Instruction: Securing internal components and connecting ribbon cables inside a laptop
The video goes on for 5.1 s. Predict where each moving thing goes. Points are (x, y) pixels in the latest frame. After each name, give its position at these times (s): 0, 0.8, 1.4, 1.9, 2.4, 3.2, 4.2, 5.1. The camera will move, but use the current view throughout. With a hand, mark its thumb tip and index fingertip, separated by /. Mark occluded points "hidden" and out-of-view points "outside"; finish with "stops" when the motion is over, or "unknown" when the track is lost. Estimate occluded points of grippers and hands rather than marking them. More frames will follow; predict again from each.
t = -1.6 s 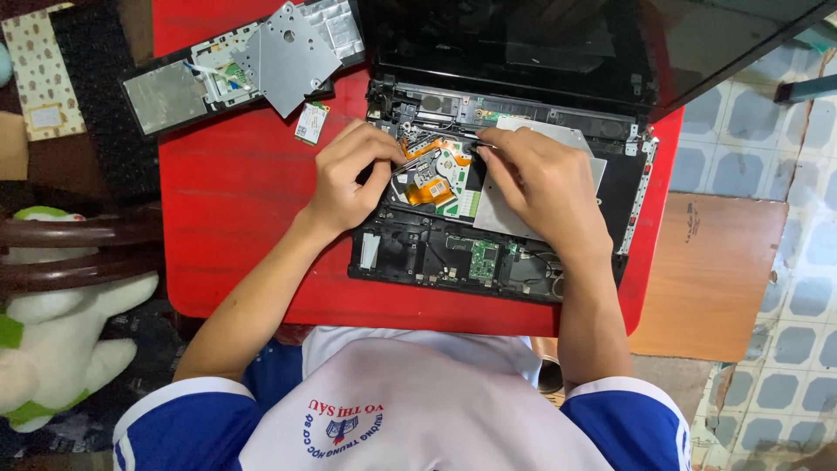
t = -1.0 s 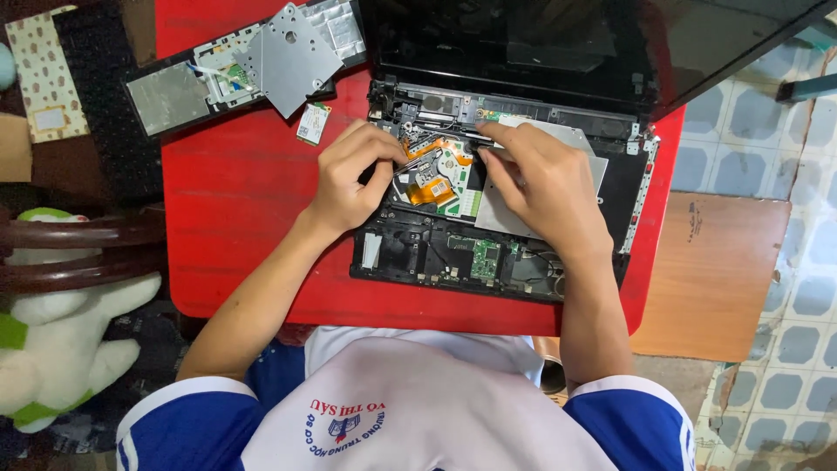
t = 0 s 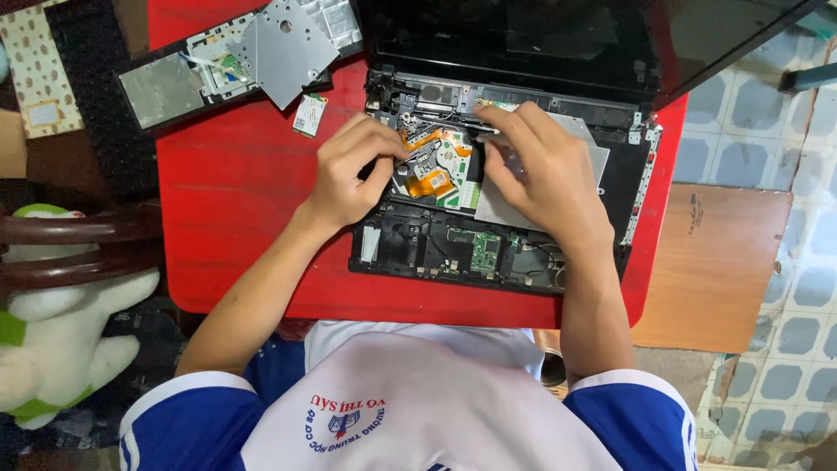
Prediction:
left hand: (390, 146)/(406, 162) (399, 178)/(411, 196) (402, 174)/(415, 194) (400, 165)/(415, 185) stops
right hand: (488, 141)/(476, 116) (487, 139)/(472, 118) (486, 148)/(470, 128) (485, 149)/(470, 132) (487, 147)/(472, 134) (489, 150)/(474, 137) stops

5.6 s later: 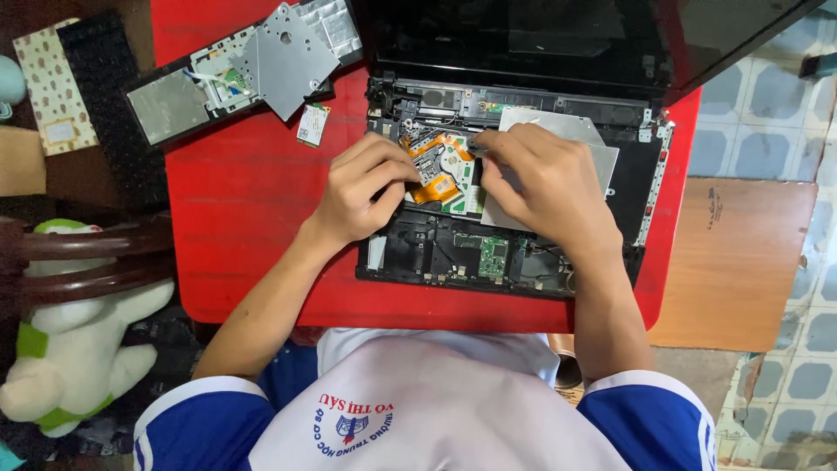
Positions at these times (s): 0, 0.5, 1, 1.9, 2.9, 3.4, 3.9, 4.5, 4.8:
left hand: (398, 166)/(416, 184) (399, 167)/(418, 184) (398, 168)/(419, 185) (401, 167)/(419, 185) (400, 166)/(418, 184) (399, 167)/(418, 183) (417, 170)/(428, 162) (422, 167)/(429, 144) (416, 165)/(425, 145)

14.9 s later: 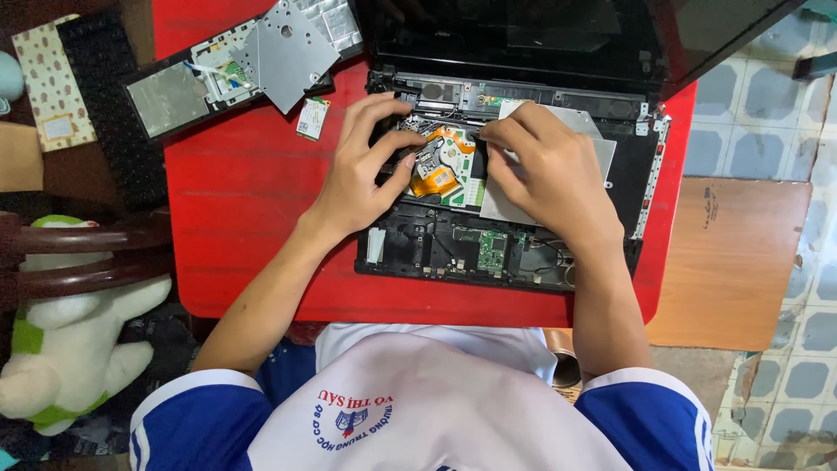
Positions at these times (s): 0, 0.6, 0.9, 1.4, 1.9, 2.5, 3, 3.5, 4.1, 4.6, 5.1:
small white-handled screwdriver: hidden hidden hidden hidden hidden (499, 142) (499, 139) (495, 136) (491, 136) (513, 246) (494, 345)
left hand: (413, 153)/(422, 140) (413, 152)/(422, 139) (414, 152)/(423, 139) (413, 152)/(422, 139) (414, 152)/(423, 139) (413, 152)/(422, 139) (414, 153)/(423, 140) (413, 150)/(422, 137) (412, 150)/(422, 138) (425, 163)/(436, 153) (413, 161)/(425, 149)
right hand: (491, 143)/(486, 138) (490, 144)/(485, 139) (491, 143)/(488, 140) (490, 143)/(484, 140) (488, 143)/(487, 143) (493, 138)/(497, 143) (490, 138)/(486, 128) (483, 143)/(478, 125) (483, 147)/(478, 124) (473, 235)/(487, 140) (568, 322)/(541, 311)

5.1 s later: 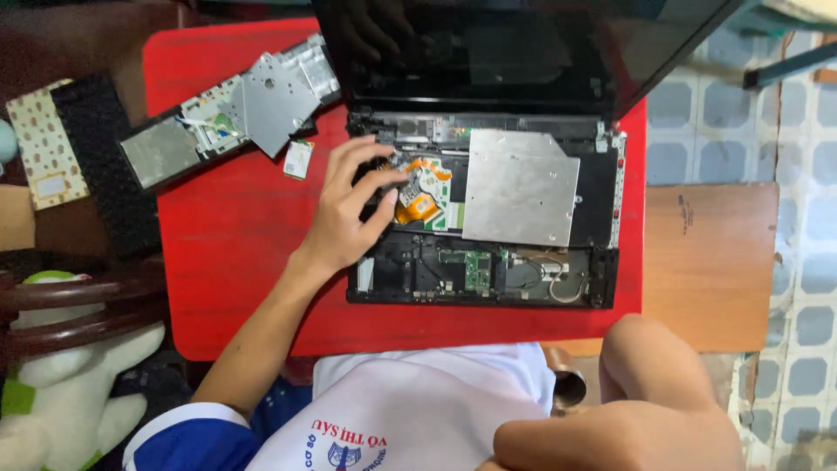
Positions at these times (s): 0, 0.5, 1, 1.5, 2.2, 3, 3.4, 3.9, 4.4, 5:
small white-handled screwdriver: (480, 351) (472, 450) (467, 274) (463, 146) (481, 132) stops
left hand: (394, 188)/(405, 177) (398, 191)/(407, 178) (394, 187)/(403, 177) (396, 183)/(405, 171) (393, 179)/(400, 170) (391, 178)/(398, 167) (370, 161)/(378, 152) (355, 155)/(361, 138) (363, 158)/(362, 129) (342, 143)/(351, 131)
right hand: (542, 320)/(517, 313) (567, 381)/(572, 365) (516, 173)/(521, 137) (442, 146)/(430, 125) (459, 121)/(450, 105) stops

